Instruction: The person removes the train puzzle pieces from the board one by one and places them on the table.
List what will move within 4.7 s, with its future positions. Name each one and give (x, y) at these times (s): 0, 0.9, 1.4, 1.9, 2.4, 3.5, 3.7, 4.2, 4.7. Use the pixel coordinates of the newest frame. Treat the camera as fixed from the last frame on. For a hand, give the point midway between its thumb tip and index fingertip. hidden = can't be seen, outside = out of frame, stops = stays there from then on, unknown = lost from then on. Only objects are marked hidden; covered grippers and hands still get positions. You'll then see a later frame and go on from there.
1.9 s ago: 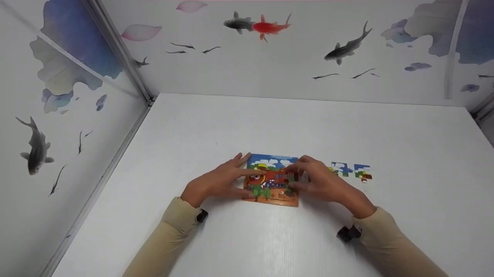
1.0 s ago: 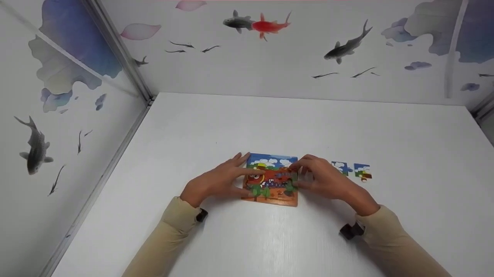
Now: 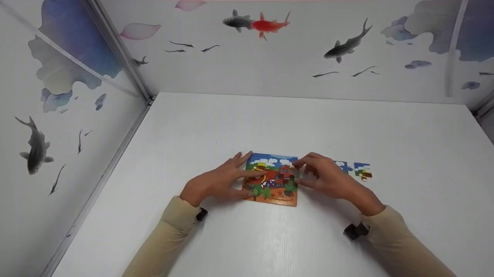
red and green train carriage puzzle piece: (289, 172) (295, 167) (303, 168) (311, 174) (317, 181) (315, 182) (313, 183) hidden hidden
left hand: (261, 185) (261, 184) (258, 178) stops
right hand: (297, 175) (302, 169) (310, 171) (317, 178) (324, 185) (316, 178) (308, 176) (288, 178) (280, 177)

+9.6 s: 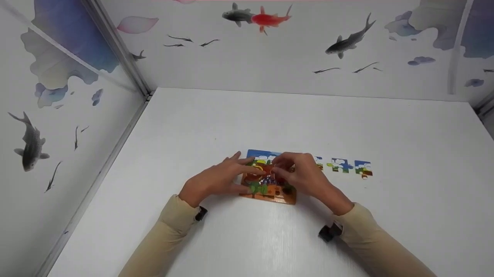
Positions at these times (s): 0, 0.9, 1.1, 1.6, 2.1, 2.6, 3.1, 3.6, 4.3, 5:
red and purple train body puzzle piece: (268, 171) (275, 163) (282, 163) (300, 168) (317, 171) (333, 178) (338, 180) (341, 182) stops
right hand: (275, 169) (284, 161) (290, 161) (310, 166) (327, 169) (341, 176) (346, 178) (349, 182) (350, 182) (331, 173)

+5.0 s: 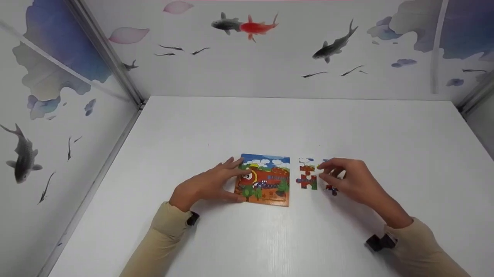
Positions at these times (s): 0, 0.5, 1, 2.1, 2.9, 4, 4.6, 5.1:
left hand: (251, 187) (251, 187) (250, 184) (250, 184) (250, 183) (247, 177) stops
right hand: (322, 174) (293, 177) (278, 176) (261, 179) stops

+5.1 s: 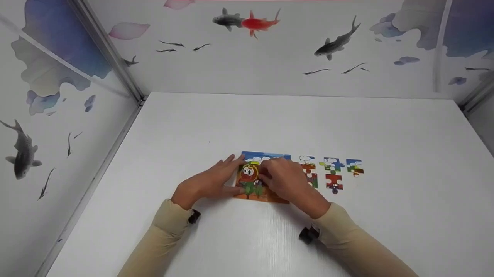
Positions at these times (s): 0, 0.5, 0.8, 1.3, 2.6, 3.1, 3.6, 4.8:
train face puzzle piece: (249, 172) (248, 173) (248, 173) (246, 172) (284, 164) (304, 166) (323, 168) (353, 179)
right hand: (261, 175) (261, 175) (260, 175) (259, 176) (299, 165) (319, 168) (337, 169) (366, 179)

